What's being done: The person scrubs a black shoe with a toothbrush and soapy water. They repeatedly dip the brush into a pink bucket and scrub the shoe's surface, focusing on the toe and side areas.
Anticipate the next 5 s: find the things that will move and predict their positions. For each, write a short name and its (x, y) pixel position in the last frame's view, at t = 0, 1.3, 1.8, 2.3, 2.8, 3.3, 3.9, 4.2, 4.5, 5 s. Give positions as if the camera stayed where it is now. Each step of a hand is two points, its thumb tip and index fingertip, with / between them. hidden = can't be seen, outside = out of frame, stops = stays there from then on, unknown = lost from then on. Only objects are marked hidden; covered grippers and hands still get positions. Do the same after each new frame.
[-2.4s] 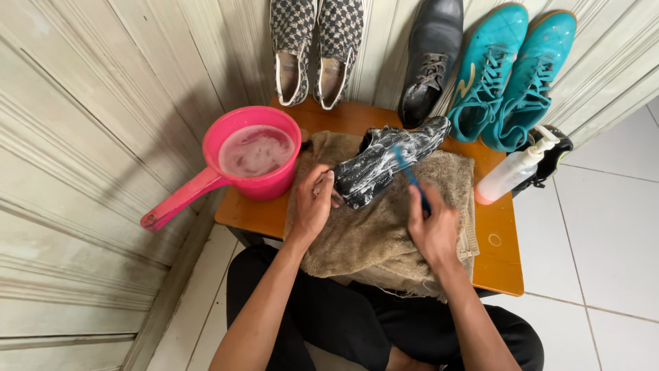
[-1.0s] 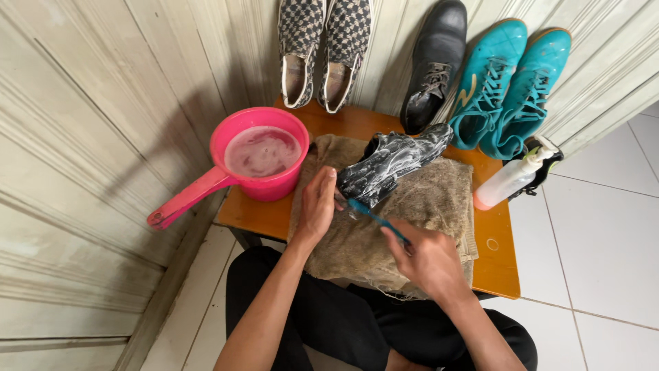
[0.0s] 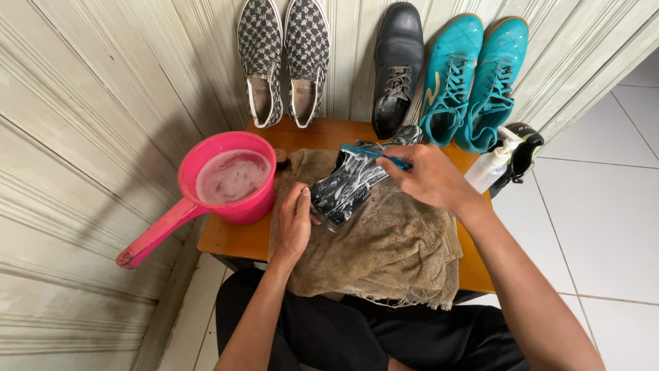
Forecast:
blue toothbrush: (375, 157) (411, 186) (390, 202) (376, 223) (372, 227) (375, 199) (370, 193) (361, 205) (352, 216) (346, 205)
right hand: (385, 163)/(378, 166) (415, 200)/(413, 195) (395, 216)/(390, 212) (385, 239)/(379, 233) (377, 240)/(371, 233) (380, 216)/(376, 211) (370, 211)/(370, 207) (365, 222)/(365, 217) (361, 231)/(359, 226) (354, 221)/(357, 218)

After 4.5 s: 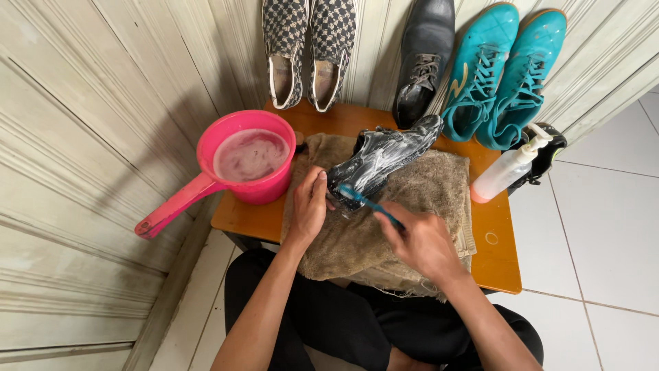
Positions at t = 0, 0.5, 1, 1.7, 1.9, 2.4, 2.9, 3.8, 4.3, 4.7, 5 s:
blue toothbrush: (371, 205) (366, 193) (376, 207) (384, 214) (387, 194) (431, 165) (415, 164) (403, 177) (408, 180) (391, 204) (384, 209)
right hand: (379, 221)/(377, 215) (373, 209)/(376, 207) (384, 223)/(384, 217) (393, 228)/(389, 224) (396, 211)/(393, 203) (427, 180)/(427, 177) (413, 178)/(414, 174) (405, 188)/(402, 187) (409, 197)/(406, 189) (397, 221)/(393, 210) (392, 223)/(386, 215)

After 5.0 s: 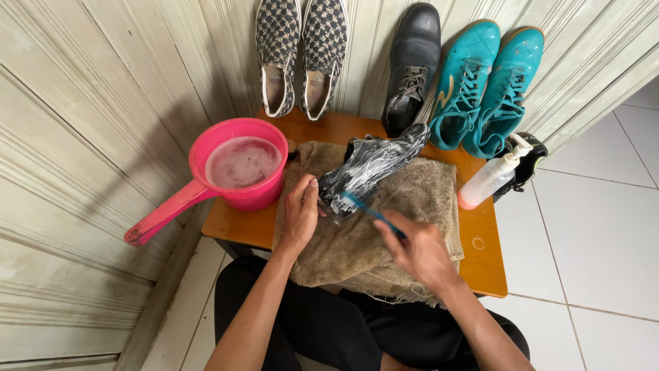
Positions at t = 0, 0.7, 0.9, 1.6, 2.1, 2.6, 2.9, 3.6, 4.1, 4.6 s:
soapy black leather shoe: (371, 167) (371, 167) (371, 165) (371, 166) (372, 166) (371, 167) (371, 167) (370, 196) (377, 195) (370, 178)
blue toothbrush: (374, 214) (372, 211) (378, 207) (387, 209) (374, 223) (389, 212) (406, 192) (408, 202) (421, 198) (401, 200)
left hand: (312, 184)/(323, 188) (313, 185)/(323, 189) (311, 185)/(322, 190) (312, 183)/(322, 188) (312, 184)/(322, 190) (311, 185)/(322, 189) (321, 186)/(324, 189) (316, 208)/(321, 207) (381, 226)/(366, 209) (341, 171)/(337, 183)
right hand: (381, 228)/(376, 220) (379, 227)/(377, 222) (380, 220)/(376, 215) (393, 224)/(388, 214) (382, 238)/(379, 229) (388, 227)/(385, 221) (409, 206)/(406, 202) (410, 217)/(406, 213) (429, 217)/(423, 214) (410, 220)/(403, 212)

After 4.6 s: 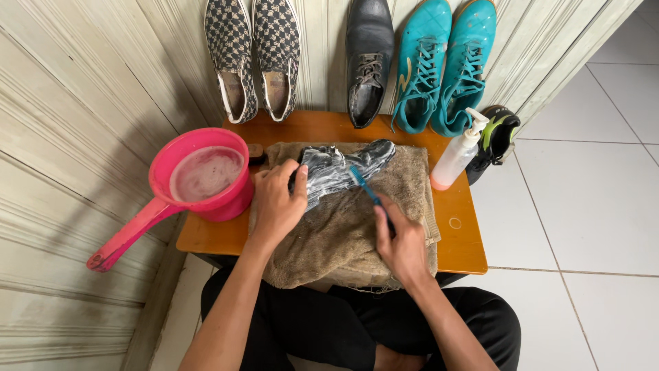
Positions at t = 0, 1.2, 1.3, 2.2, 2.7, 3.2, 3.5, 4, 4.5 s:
soapy black leather shoe: (335, 173) (340, 190) (340, 195) (344, 196) (340, 181) stops
blue toothbrush: (369, 191) (404, 193) (414, 192) (399, 212) (413, 196) (393, 198) (387, 198) (397, 194) (408, 183)
left hand: (304, 170)/(303, 182) (316, 194)/(311, 212) (324, 204)/(317, 218) (324, 204)/(319, 219) (303, 176)/(299, 192) (301, 172)/(298, 188) (298, 171)/(296, 189) (299, 175)/(298, 190) (303, 174)/(305, 192)
right hand: (378, 210)/(372, 202) (405, 210)/(404, 202) (411, 208)/(412, 202) (398, 225)/(395, 215) (412, 211)/(409, 197) (399, 215)/(395, 202) (392, 217)/(388, 203) (401, 211)/(399, 197) (405, 201)/(406, 189)

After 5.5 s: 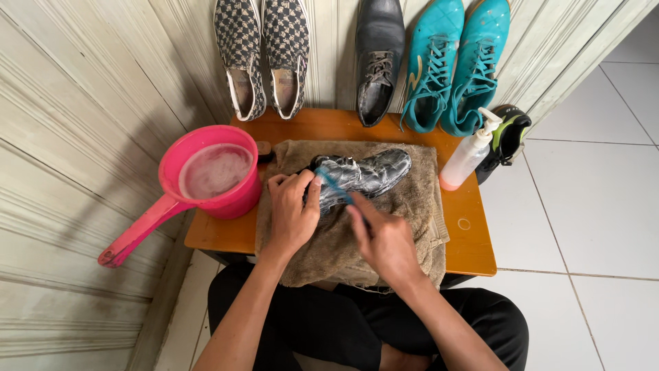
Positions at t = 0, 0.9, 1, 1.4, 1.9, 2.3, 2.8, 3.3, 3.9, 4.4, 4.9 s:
soapy black leather shoe: (348, 178) (347, 181) (348, 184) (348, 194) (347, 194) (349, 194) (349, 193) (350, 194) (348, 192) (336, 182) (336, 183)
blue toothbrush: (342, 193) (404, 189) (402, 196) (402, 202) (399, 203) (421, 192) (414, 195) (423, 186) (423, 189) (416, 187) (405, 186)
left hand: (314, 177)/(315, 197) (313, 179)/(314, 198) (319, 183)/(319, 201) (330, 200)/(328, 215) (334, 204)/(332, 217) (333, 203)/(332, 216) (333, 203)/(332, 216) (359, 211)/(333, 211) (347, 173)/(333, 199) (340, 186)/(325, 188) (337, 188)/(331, 194)
right hand: (349, 212)/(348, 200) (405, 206)/(405, 195) (401, 210)/(400, 201) (400, 216)/(400, 207) (401, 217)/(399, 208) (420, 206)/(419, 198) (418, 207)/(417, 201) (422, 198)/(423, 191) (422, 203)/(421, 195) (415, 202)/(415, 199) (402, 198)/(403, 193)

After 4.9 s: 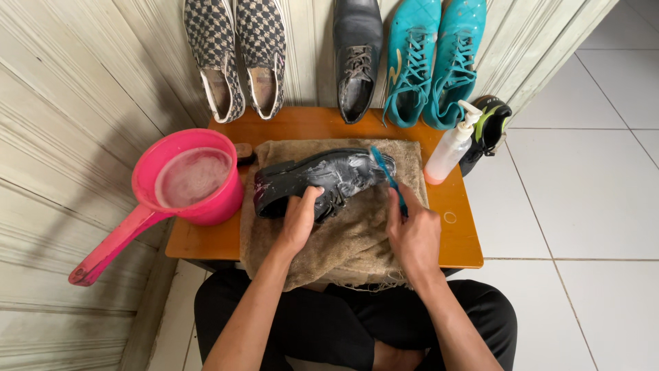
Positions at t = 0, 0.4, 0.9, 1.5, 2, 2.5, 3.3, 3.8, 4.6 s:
blue toothbrush: (391, 181) (366, 177) (369, 186) (384, 184) (397, 182) (389, 186) (398, 189) (410, 179) (372, 178)
left hand: (323, 186)/(318, 192) (325, 182)/(317, 178) (325, 179)/(320, 182) (325, 176)/(319, 181) (321, 181)/(316, 185) (322, 179)/(317, 185) (322, 176)/(316, 186) (305, 156)/(305, 167) (311, 159)/(294, 164)
right hand: (389, 194)/(389, 189) (367, 191)/(365, 189) (367, 203)/(368, 199) (386, 199)/(387, 191) (394, 196)/(394, 188) (387, 201)/(387, 196) (394, 202)/(394, 197) (405, 193)/(405, 190) (371, 191)/(371, 191)

